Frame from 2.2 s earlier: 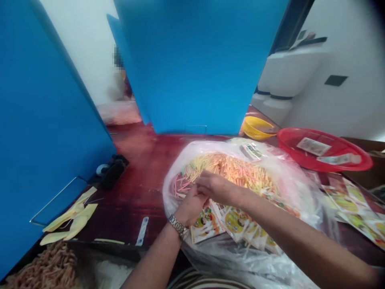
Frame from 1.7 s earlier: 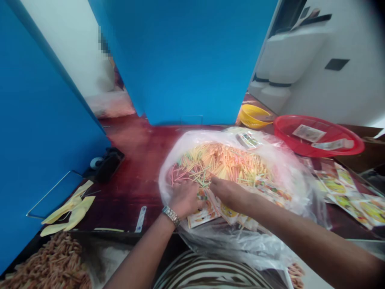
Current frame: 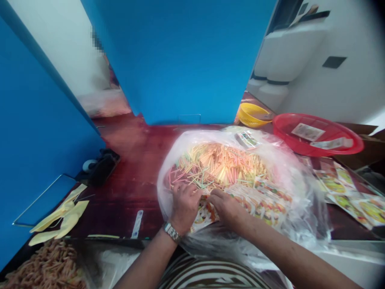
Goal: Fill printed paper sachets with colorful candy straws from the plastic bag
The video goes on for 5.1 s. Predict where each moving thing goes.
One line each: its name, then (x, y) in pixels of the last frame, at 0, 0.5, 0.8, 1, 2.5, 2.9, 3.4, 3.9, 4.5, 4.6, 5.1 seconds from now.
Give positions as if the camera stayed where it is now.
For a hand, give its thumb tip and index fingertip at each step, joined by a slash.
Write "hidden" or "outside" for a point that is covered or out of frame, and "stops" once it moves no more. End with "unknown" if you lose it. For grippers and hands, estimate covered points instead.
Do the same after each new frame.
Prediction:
bundle of filled printed sachets: (260, 205) (260, 205) (260, 205) (260, 205) (261, 208) (265, 210) (271, 212) (276, 213) (296, 208) (295, 211) (284, 198)
left hand: (202, 194)/(205, 194) (202, 191)/(202, 195) (205, 194)/(207, 197) (205, 193)/(210, 192) (236, 209)/(232, 184) (244, 216)/(244, 186) (246, 217)/(244, 182) (251, 218)/(244, 186) (268, 224)/(240, 177) (271, 226)/(241, 176) (271, 219)/(239, 175)
right hand: (214, 206)/(209, 208) (226, 185)/(219, 185) (224, 194)/(213, 195) (229, 192)/(215, 192) (277, 187)/(272, 183) (271, 189)/(266, 180) (269, 212)/(275, 188) (278, 209)/(286, 181) (282, 181)/(261, 190) (279, 178)/(258, 188) (279, 215)/(277, 218)

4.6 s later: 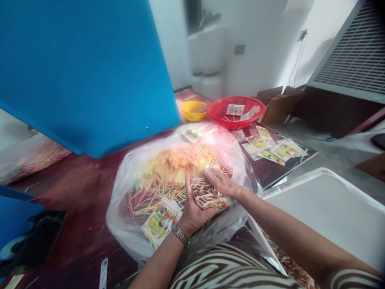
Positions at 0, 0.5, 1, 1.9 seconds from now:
bundle of filled printed sachets: (208, 193) (206, 184) (208, 185) (212, 194)
left hand: (218, 206)/(187, 175) (215, 201)/(186, 174) (217, 202)/(186, 173) (222, 221)/(194, 175)
right hand: (204, 167)/(200, 180) (222, 193)/(224, 195) (227, 198)/(228, 205) (223, 172)/(210, 171)

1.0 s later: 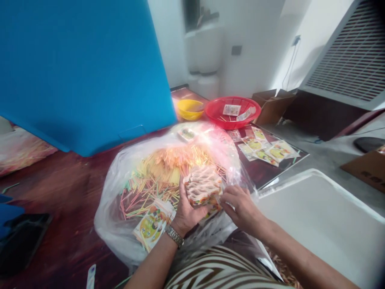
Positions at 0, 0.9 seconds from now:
bundle of filled printed sachets: (203, 188) (208, 197)
left hand: (212, 206)/(181, 175) (218, 225)/(190, 178)
right hand: (222, 201)/(223, 208) (219, 174)/(206, 173)

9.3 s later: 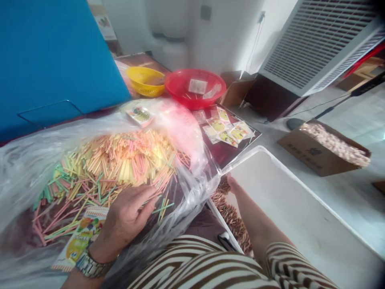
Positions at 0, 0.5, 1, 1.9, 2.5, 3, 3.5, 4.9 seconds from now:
stack of empty printed sachets: (83, 239) (83, 239) (108, 237) (92, 251) stops
small bunch of candy straws: hidden hidden hidden hidden hidden (43, 202) (27, 232) (8, 246)
left hand: (154, 199)/(159, 190) (65, 213)/(69, 203) (118, 252)/(98, 222) outside (48, 250)/(61, 246) (4, 232)/(32, 219) (11, 221)/(29, 224) (45, 234)/(40, 239)

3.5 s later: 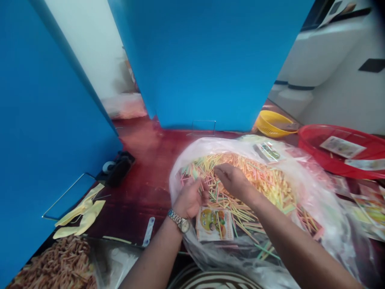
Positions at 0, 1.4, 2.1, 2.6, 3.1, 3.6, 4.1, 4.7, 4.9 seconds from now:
printed paper sachet: (215, 222) (215, 222) (215, 218) (218, 220) (224, 222) (224, 214) (231, 210) (226, 210) (225, 212)
small bunch of candy straws: (203, 186) (197, 188) (253, 205) (232, 203) (231, 208) (236, 212) (248, 190) hidden hidden
left hand: (203, 176)/(203, 182) (215, 196)/(208, 196) (212, 208)/(211, 208) (219, 209)/(217, 212) (223, 210)/(224, 219) (218, 206)/(223, 203) (224, 208)/(229, 203) (222, 206)/(228, 201) (219, 206)/(226, 201)
right hand: (218, 170)/(217, 177) (200, 192)/(199, 193) (254, 206)/(254, 211) (237, 208)/(234, 214) (240, 215)/(227, 213) (242, 224)/(243, 227) (260, 190)/(259, 195) (233, 199)/(226, 184) (233, 203)/(220, 189)

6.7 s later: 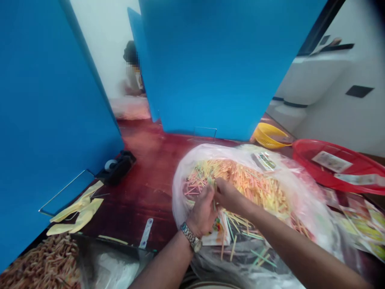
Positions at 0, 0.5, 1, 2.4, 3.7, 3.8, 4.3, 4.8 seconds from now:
printed paper sachet: (218, 229) (218, 229) (218, 229) (218, 220) (274, 234) (275, 234) (268, 238) (268, 238)
small bunch of candy straws: (212, 185) (211, 194) (226, 206) (236, 205) hidden hidden hidden hidden
left hand: (212, 185)/(217, 184) (221, 191)/(219, 187) (236, 218)/(234, 213) (221, 210)/(216, 217) (225, 219)/(229, 217) (221, 221)/(222, 222) (218, 226)/(218, 229) (205, 196)/(209, 190)
right hand: (210, 192)/(212, 197) (216, 204)/(207, 185) (229, 204)/(226, 211) (243, 207)/(237, 209) (282, 232)/(271, 214) (276, 220)/(267, 210) (194, 174)/(193, 176) (208, 173)/(206, 177)

